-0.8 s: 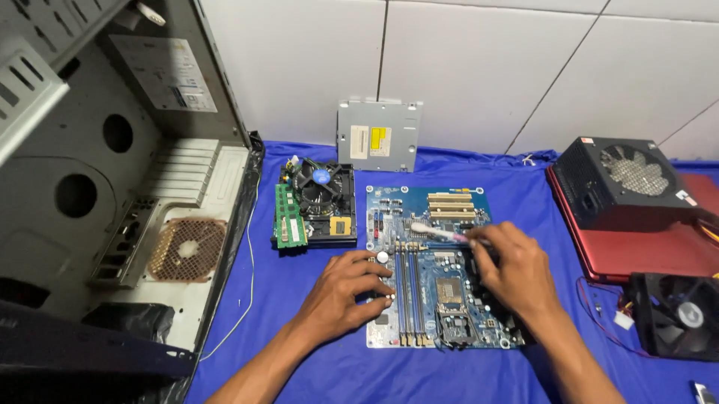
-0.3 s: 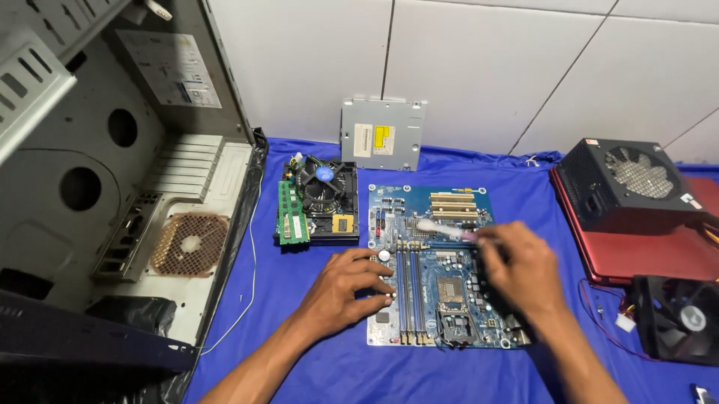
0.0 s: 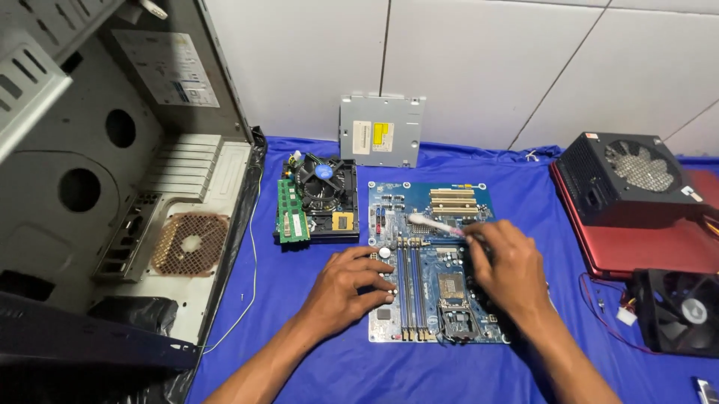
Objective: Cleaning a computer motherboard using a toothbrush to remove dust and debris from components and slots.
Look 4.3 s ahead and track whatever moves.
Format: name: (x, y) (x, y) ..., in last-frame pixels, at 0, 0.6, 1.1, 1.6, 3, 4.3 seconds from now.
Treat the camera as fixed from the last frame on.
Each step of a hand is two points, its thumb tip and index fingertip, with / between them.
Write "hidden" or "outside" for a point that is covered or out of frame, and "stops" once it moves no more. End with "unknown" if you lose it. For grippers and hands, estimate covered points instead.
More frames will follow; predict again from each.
white and pink toothbrush: (443, 227) (434, 249) (438, 242) (419, 251) (517, 204) (446, 217)
left hand: (392, 299)/(390, 292) (393, 299)/(394, 289) (383, 281)/(386, 279) (370, 273)/(370, 259) stops
right hand: (473, 243)/(468, 231) (470, 255)/(462, 250) (473, 251)/(467, 245) (451, 258)/(442, 252) (528, 231)/(524, 220) (462, 249)/(453, 236)

